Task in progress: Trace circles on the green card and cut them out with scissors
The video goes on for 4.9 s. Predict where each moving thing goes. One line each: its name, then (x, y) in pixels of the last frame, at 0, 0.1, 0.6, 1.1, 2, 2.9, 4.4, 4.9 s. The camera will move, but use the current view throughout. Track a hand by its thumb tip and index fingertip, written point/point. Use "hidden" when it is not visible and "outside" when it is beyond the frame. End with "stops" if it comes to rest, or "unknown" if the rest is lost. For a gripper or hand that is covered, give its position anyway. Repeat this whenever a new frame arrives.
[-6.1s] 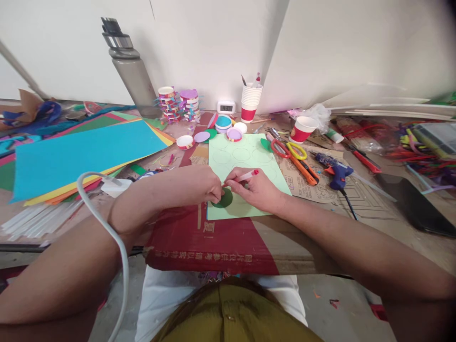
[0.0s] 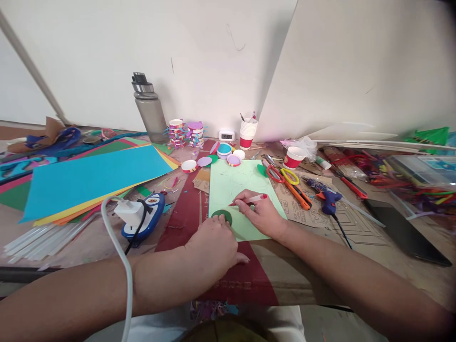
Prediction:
red and white pen: (249, 200) (249, 201) (243, 198) (234, 201) (234, 201) (240, 197) (240, 197) (243, 198)
left hand: (243, 260)/(222, 241) (246, 262)/(223, 241) (231, 249)/(232, 234) (235, 250)/(235, 246) (233, 246)/(232, 237) stops
right hand: (236, 201)/(233, 207) (236, 202)/(233, 208) (226, 202)/(226, 210) (218, 208)/(218, 217) (219, 205)/(220, 214) (224, 202)/(224, 211) (225, 202)/(226, 211) (228, 202)/(229, 211)

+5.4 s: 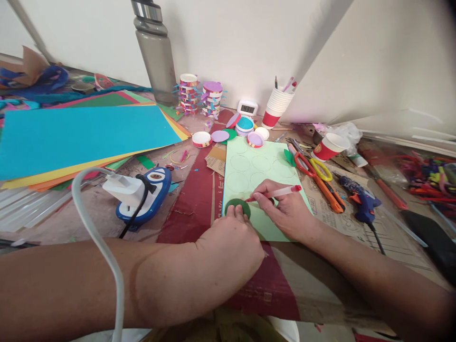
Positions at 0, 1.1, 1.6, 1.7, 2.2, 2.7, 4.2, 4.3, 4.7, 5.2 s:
dark green circle template: (237, 209) (238, 213) (236, 217) (236, 217) (236, 218) hidden (234, 220) (234, 219) (234, 218) hidden
red and white pen: (276, 194) (281, 215) (257, 211) (255, 209) (251, 206) (252, 215) (249, 214) (249, 214) (254, 220) (281, 220)
left hand: (247, 242)/(248, 227) (235, 201)/(240, 209) (260, 185)/(236, 198) (265, 183)/(239, 197) (266, 183)/(233, 203) unknown
right hand: (255, 194)/(253, 204) (255, 216)/(251, 222) (235, 211)/(231, 216) (234, 209)/(230, 212) (231, 207)/(225, 209) (232, 216)/(231, 224) (230, 215)/(232, 226) (231, 215)/(232, 226) (234, 222)/(234, 230) (250, 218)/(249, 229)

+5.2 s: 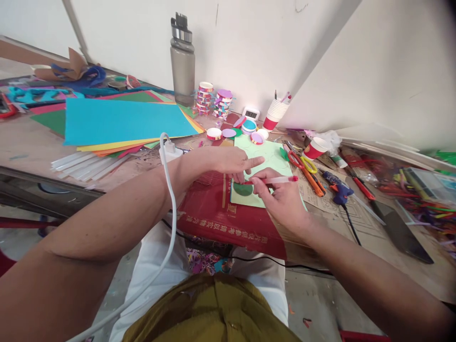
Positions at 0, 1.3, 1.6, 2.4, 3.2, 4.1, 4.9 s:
dark green circle template: hidden (245, 183) (241, 185) (240, 189) (240, 189) (244, 183) (264, 187)
red and white pen: (274, 181) (276, 177) (275, 176) (254, 166) (254, 165) (304, 163) (334, 155)
right hand: (254, 180)/(253, 189) (262, 173)/(258, 179) (261, 173)/(258, 179) (239, 171)/(241, 182) (239, 170)/(241, 182) (297, 156)/(289, 167) (325, 146)/(309, 157)

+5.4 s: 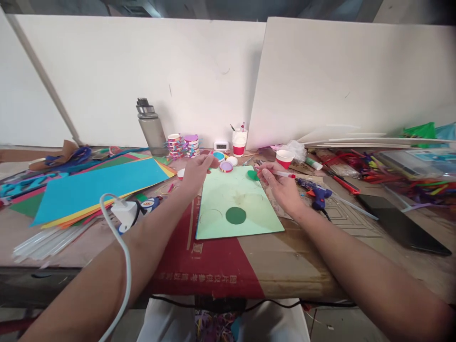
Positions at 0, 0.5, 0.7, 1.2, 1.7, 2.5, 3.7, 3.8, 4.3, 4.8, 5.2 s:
left hand: (216, 155)/(220, 165) (216, 157)/(220, 167) (217, 158)/(220, 168) (217, 161)/(220, 170) (229, 174)/(229, 182) (226, 173)/(225, 180) (239, 228)/(247, 215) (239, 228)/(247, 214) (243, 219)/(247, 209) (219, 159)/(219, 165) (217, 159)/(216, 164)

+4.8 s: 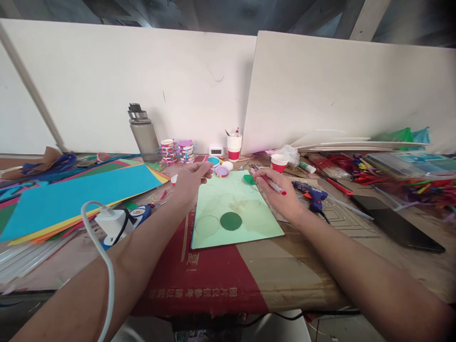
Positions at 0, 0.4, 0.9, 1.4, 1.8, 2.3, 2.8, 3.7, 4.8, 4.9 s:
red and white pen: (271, 183) (271, 185) (272, 186) (250, 206) (249, 208) (266, 187) (265, 192) (255, 203) (251, 208) (252, 208)
left hand: (215, 163)/(214, 170) (213, 164)/(211, 169) (220, 170)/(218, 177) (215, 167)/(214, 173) (218, 168)/(217, 174) (233, 213)/(233, 210) (229, 219)/(232, 216) (223, 189)/(223, 190) (230, 222)/(234, 224) (230, 222)/(233, 226)
right hand: (259, 179)/(253, 179) (258, 180)/(254, 180) (258, 181)/(254, 181) (233, 217)/(231, 203) (234, 219)/(231, 202) (251, 187)/(249, 182) (249, 189)/(247, 186) (239, 207)/(239, 196) (236, 218)/(235, 206) (236, 218)/(235, 205)

